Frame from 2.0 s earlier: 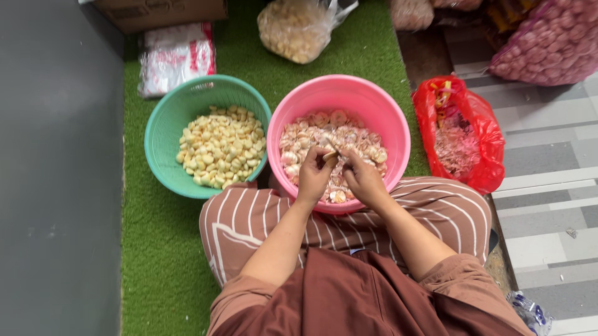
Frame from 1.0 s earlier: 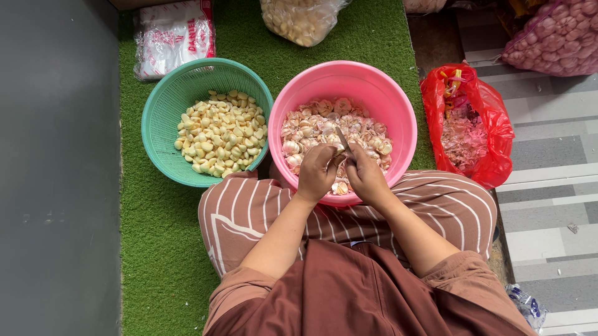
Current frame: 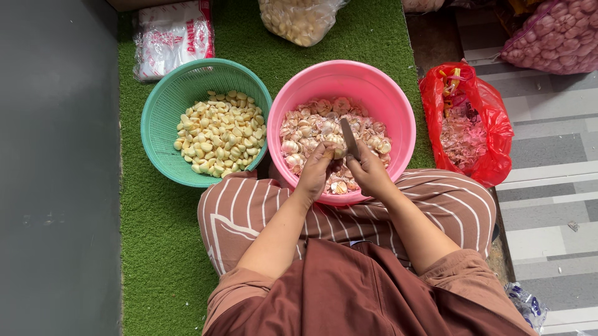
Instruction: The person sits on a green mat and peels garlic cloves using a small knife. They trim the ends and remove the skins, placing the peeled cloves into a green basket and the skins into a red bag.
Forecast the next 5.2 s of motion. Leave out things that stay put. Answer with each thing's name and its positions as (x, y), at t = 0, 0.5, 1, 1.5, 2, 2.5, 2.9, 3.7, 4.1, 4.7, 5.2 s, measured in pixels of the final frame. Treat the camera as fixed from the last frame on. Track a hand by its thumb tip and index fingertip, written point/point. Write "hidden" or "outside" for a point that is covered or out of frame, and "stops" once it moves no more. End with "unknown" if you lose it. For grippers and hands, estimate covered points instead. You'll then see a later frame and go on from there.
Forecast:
small knife: (354, 153) (360, 148) (355, 155) (363, 144) (345, 157) (348, 153) (344, 155) (346, 155) (348, 150) (347, 153) (361, 148)
plump garlic clove: (337, 152) (340, 150) (338, 150) (331, 142) (332, 143) (334, 147) (334, 145) (332, 145) (332, 146) (332, 147) (328, 141)
left hand: (332, 148)/(337, 144) (340, 153)/(341, 147) (342, 154)/(340, 141) (332, 148)/(332, 137) (335, 151)/(332, 139) (336, 151)/(331, 144) (336, 152)/(331, 143) (329, 149)/(333, 140) (328, 148)/(333, 139) (337, 154)/(334, 143) (329, 148)/(329, 131)
right hand: (349, 159)/(345, 147) (354, 152)/(351, 146) (345, 158)/(342, 147) (355, 147)/(354, 144) (347, 164)/(341, 140) (346, 158)/(347, 141) (345, 163)/(342, 140) (349, 163)/(346, 142) (343, 160)/(342, 150) (348, 158)/(349, 143) (354, 147)/(352, 143)

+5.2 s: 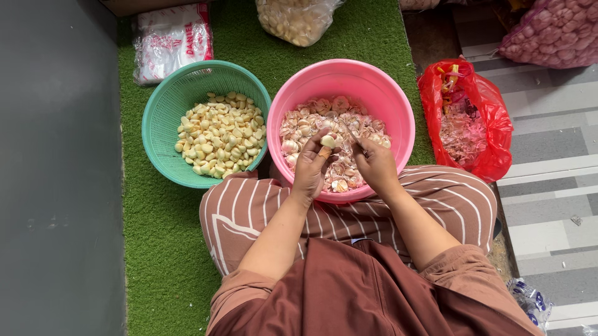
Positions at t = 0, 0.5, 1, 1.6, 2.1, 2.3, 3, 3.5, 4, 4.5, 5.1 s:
small knife: (361, 147) (346, 156) (345, 152) (362, 149) (348, 154) (345, 151) (362, 144) (360, 148) (356, 148) (345, 155) (361, 145)
plump garlic clove: (328, 141) (333, 142) (335, 147) (328, 142) (329, 144) (331, 147) (337, 146) (344, 146) (339, 147) (335, 142) (334, 145)
left hand: (328, 148)/(328, 131) (336, 156)/(333, 135) (338, 156)/(337, 140) (328, 149)/(325, 134) (330, 149)/(326, 139) (333, 152)/(327, 143) (333, 149)/(335, 141) (335, 154)/(335, 141) (337, 152)/(337, 144) (335, 153)/(327, 138) (333, 152)/(331, 140)
right hand: (353, 146)/(351, 143) (348, 164)/(344, 136) (349, 158)/(347, 144) (351, 148)/(354, 139) (347, 159)/(343, 137) (348, 157)/(345, 141) (358, 146)/(360, 133) (346, 154)/(347, 143) (344, 156)/(345, 140) (348, 164)/(343, 136) (360, 148)/(359, 134)

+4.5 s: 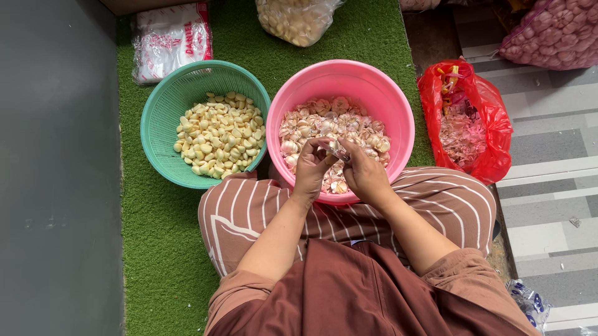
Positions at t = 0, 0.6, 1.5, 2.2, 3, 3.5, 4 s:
small knife: (345, 159) (361, 148) (345, 160) (345, 156) (358, 149) (343, 161) (351, 153)
right hand: (348, 168)/(343, 139) (360, 151)/(358, 137) (350, 170)/(344, 139) (347, 163)/(343, 142) (357, 156)/(354, 139) (346, 170)/(339, 138) (352, 161)/(347, 133)

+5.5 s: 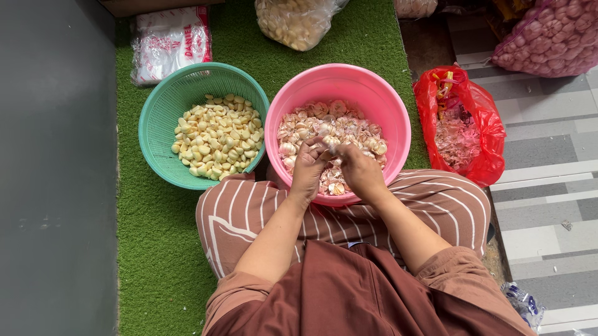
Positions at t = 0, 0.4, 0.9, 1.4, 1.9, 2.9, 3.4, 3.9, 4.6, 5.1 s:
small knife: (340, 155) (351, 155) (346, 151) (340, 158) (343, 158) (339, 155) (367, 145) (363, 148) (380, 133) (363, 124)
plump garlic clove: (330, 149) (332, 147) (331, 148) (327, 146) (328, 145) (328, 151) (264, 129) hidden hidden hidden
left hand: (330, 152)/(322, 138) (325, 149)/(321, 135) (326, 150)/(324, 137) (321, 151)/(325, 141) (319, 149)/(322, 142) (327, 149)/(327, 146) (262, 128)/(260, 125) (336, 166)/(334, 159) (329, 175)/(335, 172) (344, 156)/(341, 145)
right hand: (343, 160)/(339, 148) (352, 163)/(345, 138) (348, 153)/(345, 139) (345, 166)/(338, 141) (347, 166)/(340, 140) (344, 163)/(339, 146) (361, 145)/(363, 128) (352, 148)/(360, 149) (372, 135)/(375, 124) (357, 137)/(356, 120)

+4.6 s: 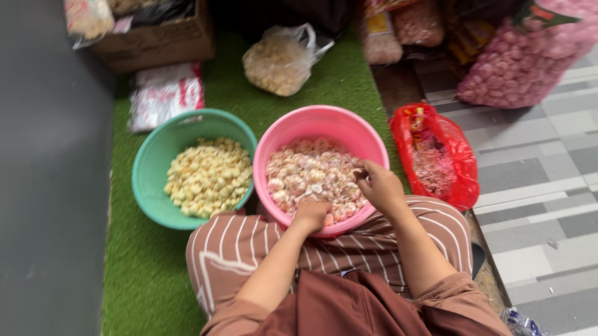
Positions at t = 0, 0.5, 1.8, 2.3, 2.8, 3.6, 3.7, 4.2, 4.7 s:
small knife: (363, 174) (346, 167) (356, 166) (349, 171) (353, 176) (345, 175) (341, 177) stops
small garlic clove: hidden (332, 189) (326, 176) (332, 177) (333, 182) (314, 176) (314, 175) (324, 177) (328, 182)
left hand: (322, 216)/(328, 213) (333, 197)/(329, 187) (323, 174)/(322, 171) (333, 183)/(332, 176) (331, 183)/(331, 184) (316, 173)/(315, 167) (317, 174)/(315, 168) (325, 178)/(322, 176) (326, 183)/(327, 179)
right hand: (355, 176)/(357, 165) (342, 178)/(340, 163) (339, 169)/(338, 165) (337, 182)/(339, 177) (340, 179)/(341, 181) (338, 182)/(335, 177) (338, 185)/(333, 177) (336, 187)/(334, 171) (334, 186)/(334, 177)

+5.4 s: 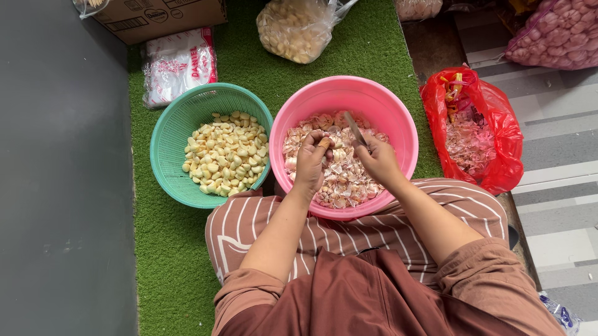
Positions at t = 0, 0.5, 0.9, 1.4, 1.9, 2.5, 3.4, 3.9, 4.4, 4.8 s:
small knife: (362, 141) (359, 147) (359, 145) (350, 149) (352, 148) (355, 145) (351, 146) (345, 151) (355, 147) (351, 148)
small garlic clove: (328, 141) (340, 146) (339, 144) (343, 146) (342, 149) (339, 143) (342, 145) (339, 152) (341, 150) (340, 147)
left hand: (328, 141)/(327, 138) (335, 147)/(331, 138) (337, 147)/(336, 141) (341, 150)/(343, 146) (342, 149)/(343, 148) (340, 147)/(340, 142) (342, 151)/(341, 152) (338, 159)/(338, 152) (341, 152)/(342, 149) (340, 149)/(342, 144)
right hand: (356, 146)/(351, 146) (346, 155)/(345, 150) (347, 153)/(345, 147) (355, 156)/(347, 141) (353, 156)/(351, 149) (353, 152)/(351, 150) (353, 156)/(353, 147) stops

